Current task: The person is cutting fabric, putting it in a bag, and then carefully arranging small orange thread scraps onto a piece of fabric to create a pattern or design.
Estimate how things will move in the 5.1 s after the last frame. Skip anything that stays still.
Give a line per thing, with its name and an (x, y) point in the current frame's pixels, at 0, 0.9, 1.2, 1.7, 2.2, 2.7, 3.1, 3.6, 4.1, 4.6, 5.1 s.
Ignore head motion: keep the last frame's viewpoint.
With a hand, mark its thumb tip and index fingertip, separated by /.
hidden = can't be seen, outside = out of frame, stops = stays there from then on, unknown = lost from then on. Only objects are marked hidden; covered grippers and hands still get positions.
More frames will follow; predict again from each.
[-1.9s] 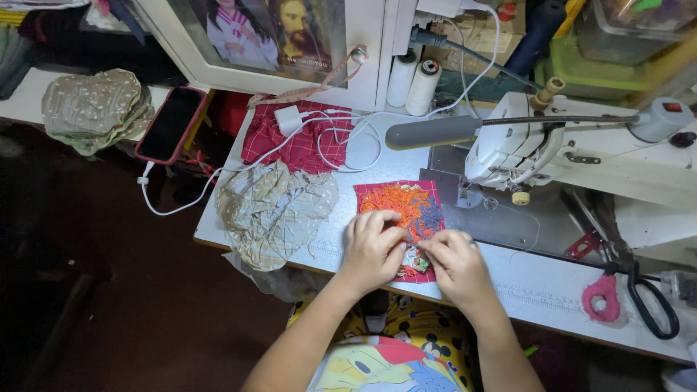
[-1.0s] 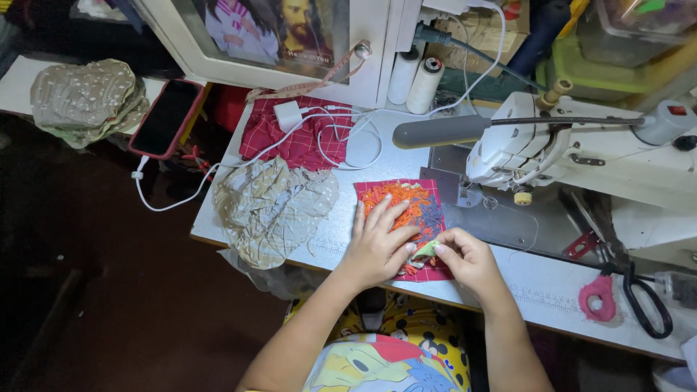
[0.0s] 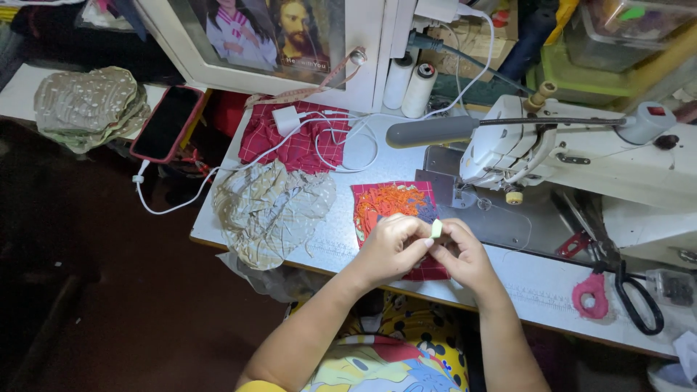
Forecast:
light green fabric scrap: (436, 229) (420, 242) (423, 243) (419, 247) (424, 253) (425, 256) (421, 257) (413, 257) (408, 271) (423, 276) (423, 276)
left hand: (431, 242)/(429, 244) (417, 243)/(423, 228) (420, 242)/(419, 218) (413, 248)/(415, 239) (414, 257)/(421, 249) (420, 264)/(422, 236) (393, 240)/(400, 228) (407, 258)/(397, 219) (406, 281)/(392, 226) (428, 264)/(418, 225) (428, 261)/(415, 231)
right hand: (428, 244)/(428, 235) (430, 242)/(427, 241) (434, 240)/(425, 235) (428, 242)/(433, 244) (435, 252)/(431, 250) (433, 236)/(432, 222) (434, 250)/(428, 242) (421, 252)/(418, 251) (414, 258)/(412, 254) (422, 216)/(423, 211) (428, 211)/(428, 207)

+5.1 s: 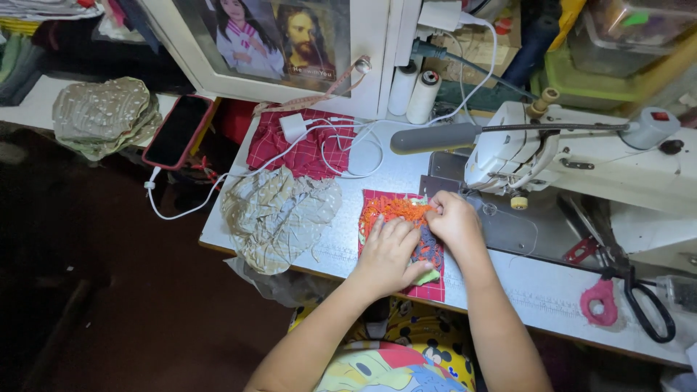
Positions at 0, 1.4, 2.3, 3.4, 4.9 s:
pile of orange thread and fabric scraps: (401, 215) (406, 239) (412, 245) (389, 241) (364, 239)
left hand: (431, 265)/(418, 235) (418, 199)/(421, 200) (415, 208)/(420, 208) (369, 186)/(377, 181) (361, 178)/(371, 164)
right hand: (431, 216)/(432, 212) (427, 218)/(426, 209) (432, 209)/(435, 208) (399, 226)/(393, 212) (378, 234)/(377, 214)

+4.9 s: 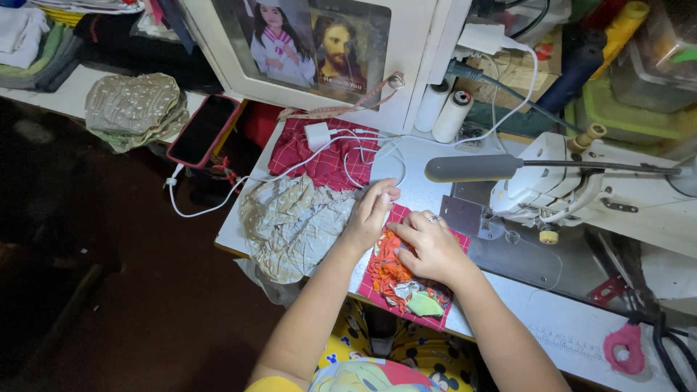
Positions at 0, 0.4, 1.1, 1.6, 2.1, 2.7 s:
pile of orange thread and fabric scraps: (390, 265) (392, 264) (411, 259) (430, 255) (430, 261) (395, 268)
left hand: (383, 194)/(393, 180) (392, 206)/(395, 184) (402, 231)/(405, 219) (417, 236)/(422, 228) (423, 244)/(425, 231) (365, 254)/(375, 235)
right hand: (395, 251)/(395, 230) (399, 255)/(398, 234) (425, 231)/(418, 220) (455, 225)/(446, 217) (447, 239)/(447, 238) (398, 253)/(389, 234)

